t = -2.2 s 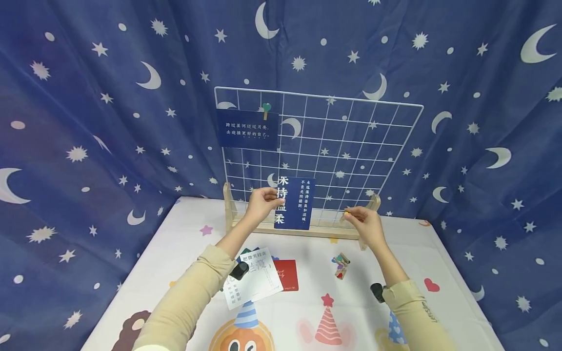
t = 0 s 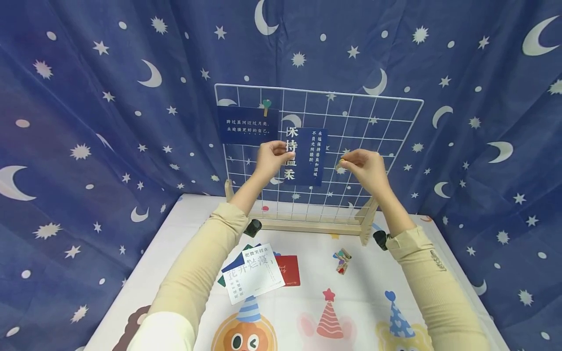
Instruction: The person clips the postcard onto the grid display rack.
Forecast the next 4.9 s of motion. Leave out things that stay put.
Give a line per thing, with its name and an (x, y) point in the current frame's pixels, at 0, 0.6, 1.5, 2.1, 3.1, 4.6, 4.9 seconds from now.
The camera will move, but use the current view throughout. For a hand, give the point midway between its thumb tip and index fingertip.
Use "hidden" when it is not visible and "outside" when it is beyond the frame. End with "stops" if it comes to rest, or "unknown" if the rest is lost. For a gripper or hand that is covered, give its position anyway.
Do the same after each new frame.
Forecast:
navy postcard with large vertical characters: (304, 156) (307, 143) (307, 129) stops
wooden clip with yellow heart: (340, 164) (339, 128) (337, 105) stops
left hand: (290, 150) (293, 135) (293, 122) (292, 120) stops
right hand: (341, 160) (342, 122) (342, 100) (338, 98) (334, 99) (339, 104) (341, 105)

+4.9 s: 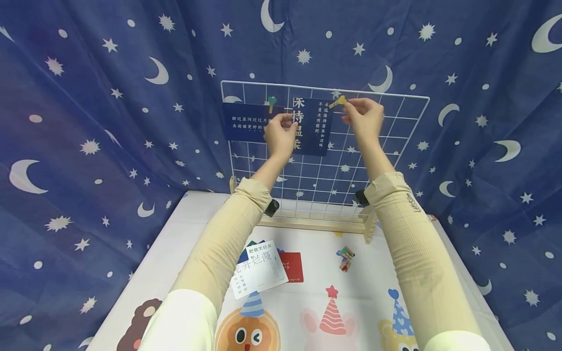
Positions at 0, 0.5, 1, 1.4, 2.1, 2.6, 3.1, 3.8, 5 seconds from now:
left hand: (293, 118) (289, 124) (287, 146) (286, 170) (272, 194) (263, 210) (252, 229) (246, 255) (242, 273)
right hand: (346, 103) (348, 111) (348, 131) (344, 156) (343, 190) (346, 211) (347, 226) (348, 240) (346, 247)

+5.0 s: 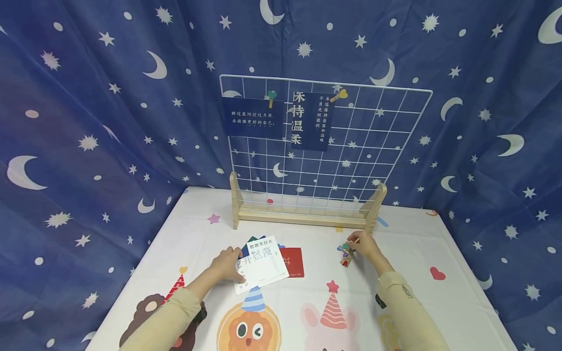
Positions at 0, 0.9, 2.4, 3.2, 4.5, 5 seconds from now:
white postcard with pale blue characters: (258, 269) (259, 263) (267, 258) (272, 254) (286, 255) (286, 252)
left hand: (242, 269) (242, 260) (253, 254) (256, 247) (268, 241) (273, 240)

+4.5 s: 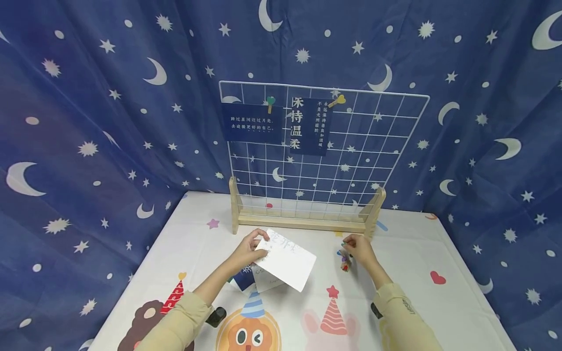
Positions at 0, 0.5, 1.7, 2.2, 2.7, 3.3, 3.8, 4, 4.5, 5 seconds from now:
white postcard with pale blue characters: (285, 259) (286, 256) (296, 247) (301, 240) (296, 240) (309, 226) (313, 220) (315, 216) (321, 209) (328, 199)
wooden clip with green heart: (345, 245) (345, 245) (343, 242) (344, 239) (345, 237) (349, 230) (354, 223) (357, 221) (363, 211) (365, 199)
left hand: (267, 246) (273, 244) (286, 229) (290, 225) (289, 221) (300, 213) (304, 209) (305, 206) (311, 198) (319, 187)
right hand: (344, 245) (343, 247) (342, 242) (343, 239) (342, 235) (348, 228) (353, 223) (357, 219) (362, 212) (365, 199)

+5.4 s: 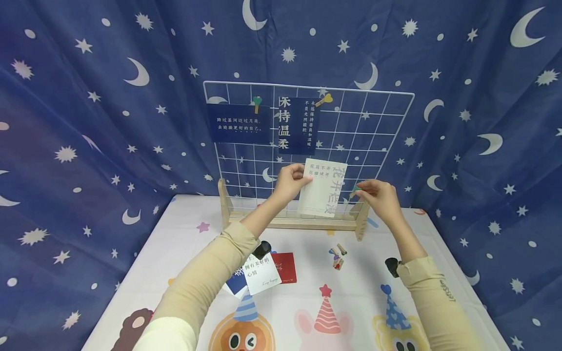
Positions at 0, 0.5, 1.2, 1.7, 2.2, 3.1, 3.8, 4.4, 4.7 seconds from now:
white postcard with pale blue characters: (322, 188) (329, 174) (338, 155) (344, 142) (345, 136) (356, 131) (362, 126) stops
wooden clip with green heart: (355, 190) (360, 177) (370, 155) (378, 134) (381, 114) (393, 102) stops
left hand: (311, 175) (318, 162) (324, 142) (330, 131) (332, 124) (343, 117) (349, 113) (348, 108) (342, 115)
right hand: (356, 189) (361, 175) (373, 150) (381, 130) (387, 109) (398, 97) (396, 100) stops

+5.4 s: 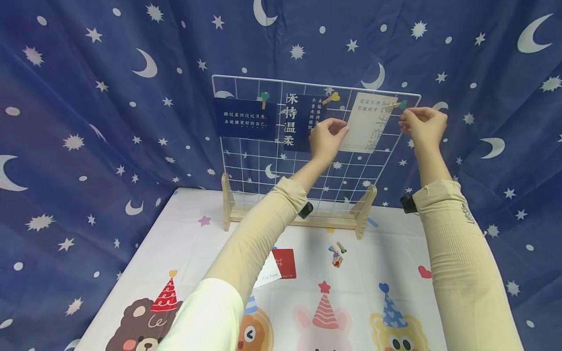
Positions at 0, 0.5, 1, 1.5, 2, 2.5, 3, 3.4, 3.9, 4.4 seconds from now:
left hand: (346, 125) (338, 132) (328, 142) (315, 156) (292, 174) (271, 203) (255, 225) (251, 242) (247, 248) (245, 250)
right hand: (405, 111) (400, 121) (393, 137) (378, 158) (366, 183) (355, 208) (351, 225) (347, 233) (346, 239) (342, 240)

